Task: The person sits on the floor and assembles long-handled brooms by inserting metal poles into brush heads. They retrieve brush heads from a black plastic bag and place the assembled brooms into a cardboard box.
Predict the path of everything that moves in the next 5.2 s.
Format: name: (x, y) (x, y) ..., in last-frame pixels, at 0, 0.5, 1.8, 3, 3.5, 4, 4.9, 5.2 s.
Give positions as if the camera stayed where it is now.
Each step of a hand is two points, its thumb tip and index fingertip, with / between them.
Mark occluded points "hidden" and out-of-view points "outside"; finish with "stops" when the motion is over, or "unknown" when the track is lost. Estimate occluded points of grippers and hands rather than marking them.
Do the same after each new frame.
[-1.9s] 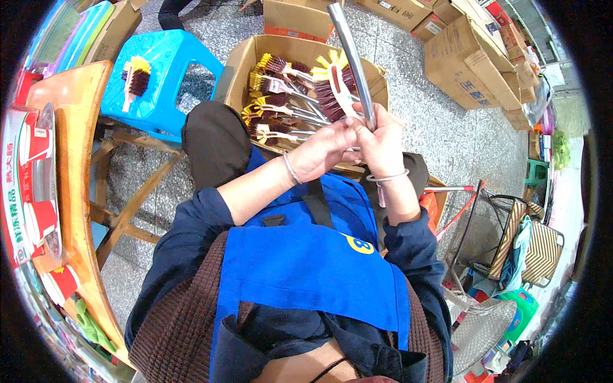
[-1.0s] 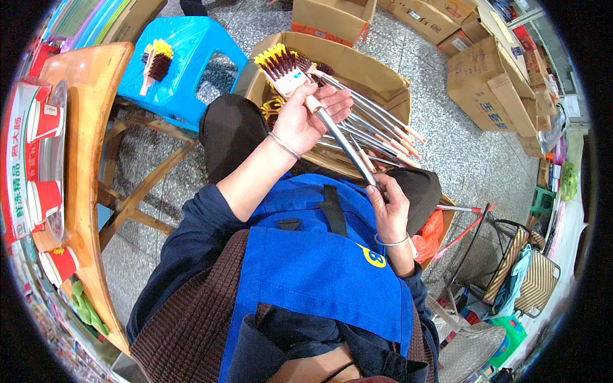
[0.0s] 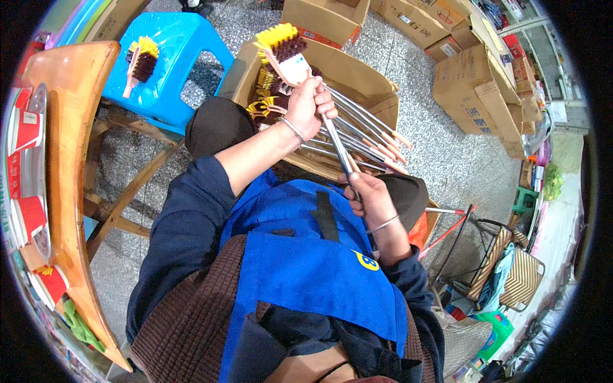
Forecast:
pink brush head with yellow and maroon bristles: (285, 56) (286, 79) (268, 66) (286, 70) (221, 63) (214, 73) (253, 55) (244, 59)
metal pole with pink end grip: (345, 163) (344, 156) (355, 149) (347, 155) (321, 148) (327, 195) (332, 195) (332, 197)
left hand: (320, 80)/(318, 91) (315, 96)/(315, 106) (300, 75)/(300, 85) (311, 83)/(309, 96) (243, 62)/(240, 72) (236, 82)/(231, 94) (276, 72)/(271, 86) (268, 75)/(261, 89)
right hand: (349, 178)/(342, 181) (349, 167)/(353, 156) (359, 164)/(364, 149) (354, 171)/(356, 166) (392, 214)/(421, 195) (364, 240)/(372, 222) (367, 253)/(361, 252) (359, 250)/(364, 239)

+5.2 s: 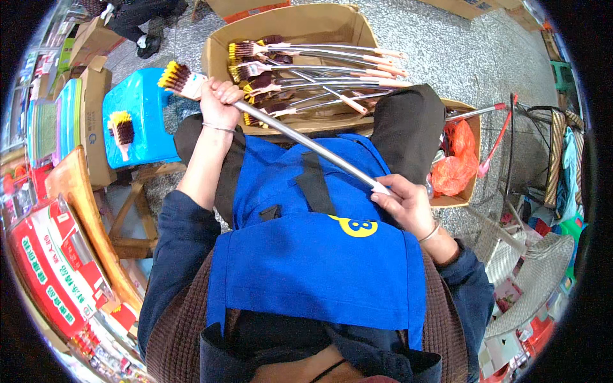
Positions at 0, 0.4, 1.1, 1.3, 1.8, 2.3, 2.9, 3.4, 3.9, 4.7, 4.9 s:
pink brush head with yellow and maroon bristles: (182, 80) (177, 89) (172, 23) (175, 25) (334, 88) (359, 135) (249, 65) (211, 60) (194, 57) (213, 64) (213, 65)
metal pole with pink end grip: (321, 150) (325, 142) (336, 138) (334, 135) (417, 95) (402, 74) (373, 73) (327, 117) (328, 117) (325, 121) (320, 137)
left hand: (211, 76)/(212, 91) (200, 79)/(198, 92) (192, 30)/(192, 46) (198, 36)/(202, 38) (319, 110)/(316, 101) (331, 135)/(362, 133) (229, 62)/(266, 52) (189, 69)/(217, 46) (175, 66)/(209, 43) (194, 77)/(228, 56) (198, 74)/(232, 60)
right hand: (374, 196)/(377, 181) (368, 170)/(375, 158) (367, 163)/(374, 153) (375, 166)/(380, 156) (406, 135)/(403, 121) (386, 104)/(379, 97) (402, 134)/(398, 129) (381, 166)/(383, 154) (392, 162)/(392, 142) (381, 161)/(382, 144) (374, 172)/(366, 174)

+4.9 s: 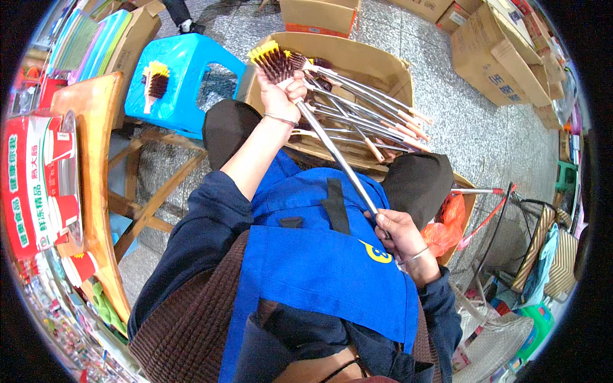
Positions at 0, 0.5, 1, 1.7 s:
pink brush head with yellow and maroon bristles: (273, 62) (274, 63) (261, 59) (261, 54)
metal pole with pink end grip: (345, 167) (348, 171) (358, 164) (340, 168)
left hand: (256, 64)/(291, 66) (257, 63)/(289, 65) (245, 65)/(278, 63) (242, 60)/(276, 59)
right hand: (379, 213)/(370, 213) (376, 220)/(374, 212) (403, 231)/(408, 211) (380, 238)/(374, 222)

